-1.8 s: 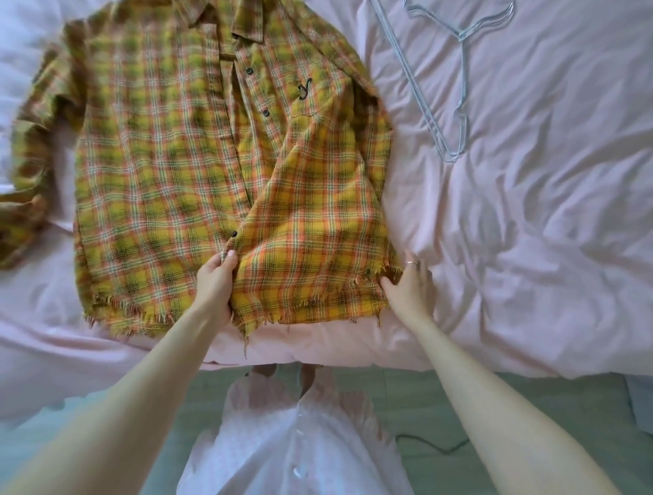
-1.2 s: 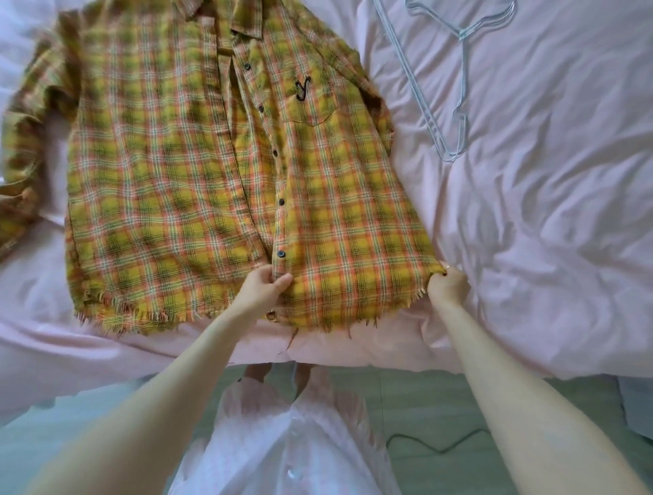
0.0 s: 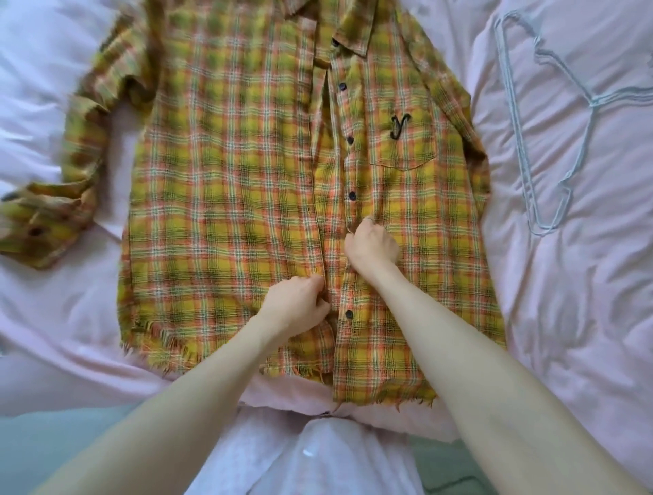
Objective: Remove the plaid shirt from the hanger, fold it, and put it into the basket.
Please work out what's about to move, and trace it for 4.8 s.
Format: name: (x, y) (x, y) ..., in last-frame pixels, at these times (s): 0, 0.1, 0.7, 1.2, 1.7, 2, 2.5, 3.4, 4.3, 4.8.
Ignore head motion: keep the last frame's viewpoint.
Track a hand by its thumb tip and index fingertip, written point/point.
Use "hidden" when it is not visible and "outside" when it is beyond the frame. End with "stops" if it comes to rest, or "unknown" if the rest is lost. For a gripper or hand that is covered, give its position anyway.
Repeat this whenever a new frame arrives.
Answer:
yellow plaid shirt: (311, 194) (311, 194) (301, 182) (289, 170) (282, 152) (281, 153) (287, 163) (297, 176) (304, 184) (303, 176)
left hand: (322, 292)/(313, 293) (320, 296)/(311, 296) (284, 176)/(296, 171) (346, 133)/(343, 143) (299, 111)/(298, 118) (325, 164)/(317, 170) (323, 222)/(319, 230) (314, 316)/(312, 318) (373, 289)/(375, 257) (392, 282)/(384, 265)
right hand: (354, 228)/(369, 222) (351, 225)/(353, 233) (348, 166)/(348, 181) (347, 35)/(339, 23) outside (323, 37)/outside (344, 210)/(344, 185) (354, 309)/(352, 281) (472, 214)/(457, 236) (517, 207)/(505, 212)

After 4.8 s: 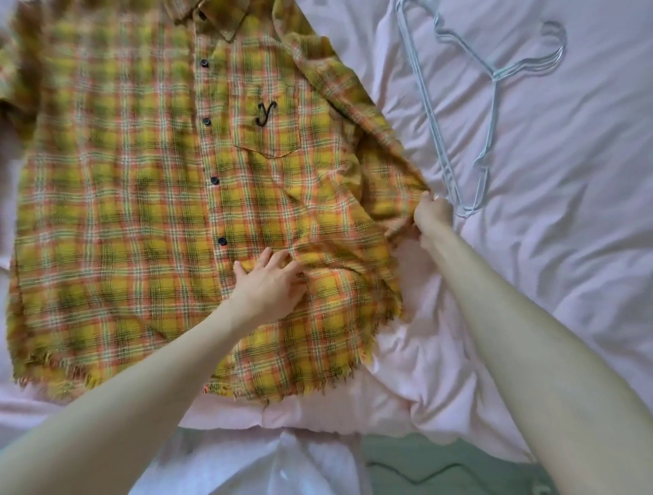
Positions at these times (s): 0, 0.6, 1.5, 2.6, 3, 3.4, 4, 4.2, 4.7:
yellow plaid shirt: (199, 184) (216, 196) (217, 202) (244, 197) (215, 208) (183, 201) (171, 198) (185, 194) (198, 194)
left hand: (306, 283)/(302, 266) (353, 337)/(337, 291) (340, 341)/(338, 347) (405, 208)/(412, 214) (270, 151)/(284, 138) (61, 248)/(83, 218) (32, 222)/(44, 215) (78, 234)/(95, 237) (114, 235)/(105, 233)
right hand: (429, 193)/(424, 198) (408, 220)/(416, 208) (391, 315)/(412, 328) (475, 208)/(453, 215) (382, 189)/(336, 208) (315, 150)/(286, 166) (310, 162)/(307, 155) (342, 158)/(328, 139) (359, 169)/(359, 179)

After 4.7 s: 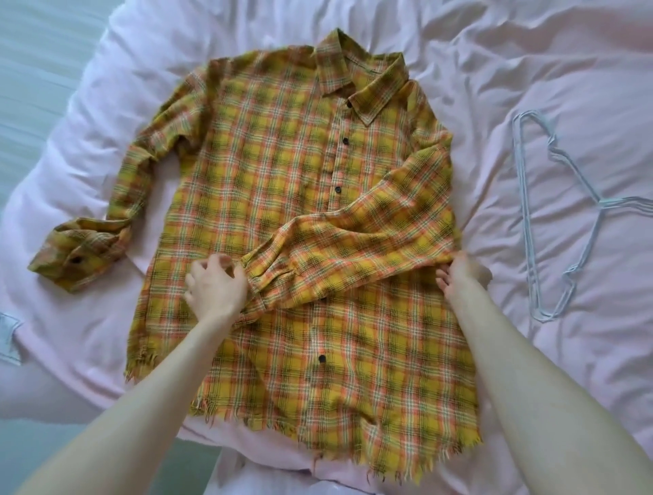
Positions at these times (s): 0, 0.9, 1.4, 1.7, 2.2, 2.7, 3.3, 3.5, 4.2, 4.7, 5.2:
yellow plaid shirt: (311, 245) (327, 234) (358, 225) (362, 226) (344, 235) (319, 249) (322, 241) (321, 240) (321, 240) (298, 237) (254, 226)
left hand: (237, 266)/(226, 260) (440, 142)/(415, 158) (471, 112)/(459, 105) (458, 138)/(444, 149) (423, 153)/(405, 147) (375, 189)/(365, 179) (363, 307)/(365, 277) (356, 317)/(358, 286) (255, 279)/(267, 274) (89, 266)/(86, 247) (22, 277)/(24, 254)
right hand: (457, 257)/(451, 263) (436, 270)/(452, 225) (474, 262)/(471, 230) (468, 258)/(483, 208) (469, 260)/(480, 229) (479, 260)/(482, 266) (473, 316)/(462, 342) (475, 337)/(469, 360) (293, 274)/(296, 243) (177, 238)/(197, 217) (98, 196)/(105, 167)

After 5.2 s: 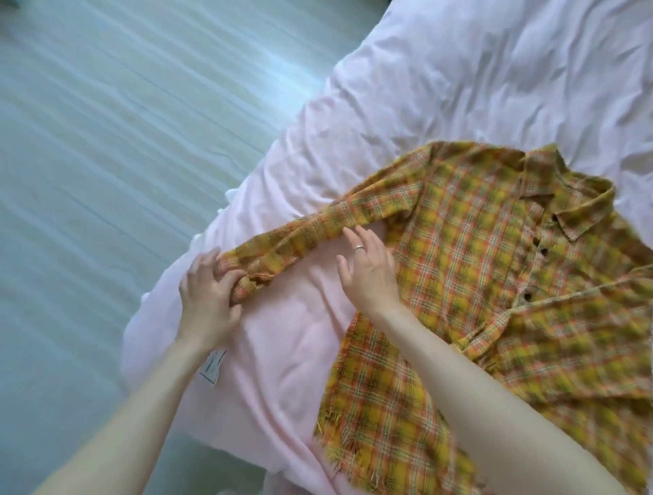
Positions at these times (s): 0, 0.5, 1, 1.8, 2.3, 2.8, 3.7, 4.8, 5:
yellow plaid shirt: (485, 327) (477, 306) (476, 291) (542, 359) (537, 365) (520, 355) (495, 322) (511, 365) (523, 378)
left hand: (237, 302)/(240, 278) (211, 237)/(212, 238) (195, 141)/(203, 143) (591, 383)/(617, 376) (536, 381)/(559, 360) (453, 315)/(466, 281) (387, 247)/(401, 236) (366, 384)/(346, 383) (359, 427)/(342, 414)
right hand: (341, 253)/(347, 225) (296, 243)/(305, 218) (316, 189)/(323, 186) outside/(587, 339) (629, 412)/(616, 409) (593, 387)/(607, 374) (438, 198)/(446, 177) (477, 433)/(485, 400) outside/(538, 479)

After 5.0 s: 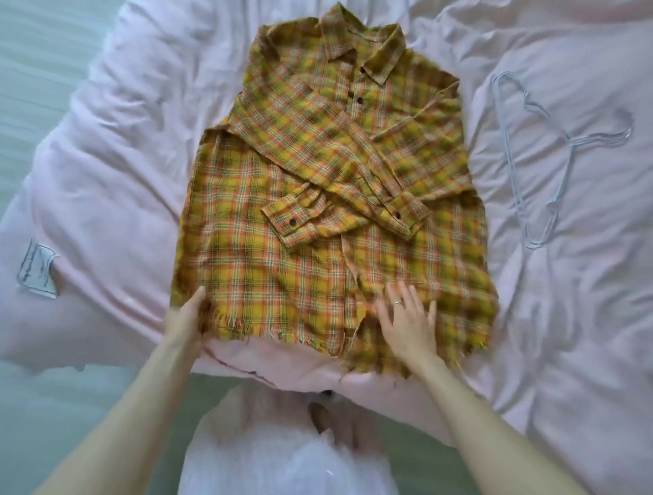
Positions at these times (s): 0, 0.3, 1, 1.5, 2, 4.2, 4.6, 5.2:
yellow plaid shirt: (342, 194) (346, 198) (353, 195) (367, 131) (352, 98) hidden hidden (356, 198)
left hand: (210, 284)/(205, 289) (248, 308)/(257, 316) (247, 303)/(255, 308) (258, 145)/(257, 147) (275, 13)/(275, 28) unknown
right hand: (379, 299)/(390, 280) (450, 339)/(470, 345) (429, 307)/(423, 312) (480, 185)/(476, 196) (451, 56)/(448, 72) unknown

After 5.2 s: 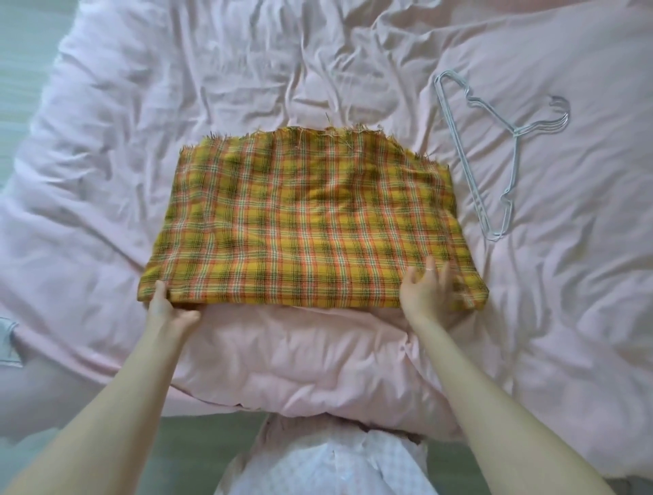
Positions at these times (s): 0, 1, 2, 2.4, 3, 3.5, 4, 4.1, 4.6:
yellow plaid shirt: (311, 223) (411, 231) (423, 237) (407, 231) (404, 235) (418, 275) (399, 217) (390, 215) (389, 227)
left hand: (161, 277)/(182, 272) (426, 207)/(430, 190) (380, 297)/(418, 268) (380, 300)/(378, 261) (363, 279)/(352, 280) (360, 312)/(361, 322) (323, 175)/(328, 214) (338, 170)/(326, 200) (354, 200)/(351, 220)
right hand: (415, 264)/(434, 253) (474, 248)/(437, 250) (490, 279)/(491, 272) (467, 274)/(467, 279) (452, 291)/(452, 288) (480, 327)/(481, 322) (477, 169)/(464, 189) (468, 175)/(461, 198) (431, 215)/(423, 234)

